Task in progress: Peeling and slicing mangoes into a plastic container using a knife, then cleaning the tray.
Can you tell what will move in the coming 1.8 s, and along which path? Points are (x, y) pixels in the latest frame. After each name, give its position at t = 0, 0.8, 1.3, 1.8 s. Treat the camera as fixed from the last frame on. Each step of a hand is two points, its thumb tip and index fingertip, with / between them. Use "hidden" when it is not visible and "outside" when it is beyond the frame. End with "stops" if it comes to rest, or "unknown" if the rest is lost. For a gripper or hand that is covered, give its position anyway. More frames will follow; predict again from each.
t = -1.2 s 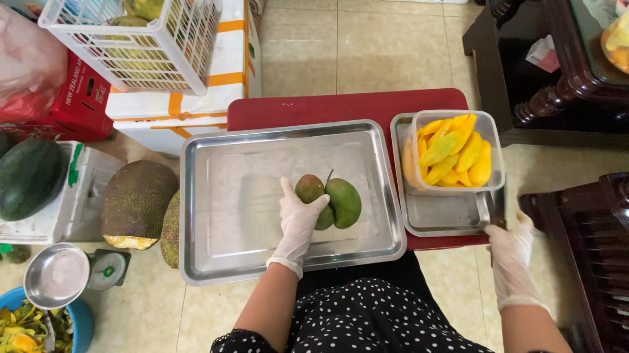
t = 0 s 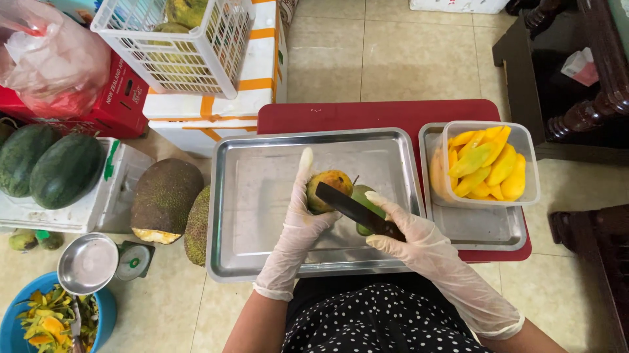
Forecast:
dark-bladed knife: (366, 216) (375, 208) (379, 214) (362, 221)
left hand: (348, 214)/(315, 152) (348, 218)/(320, 171) stops

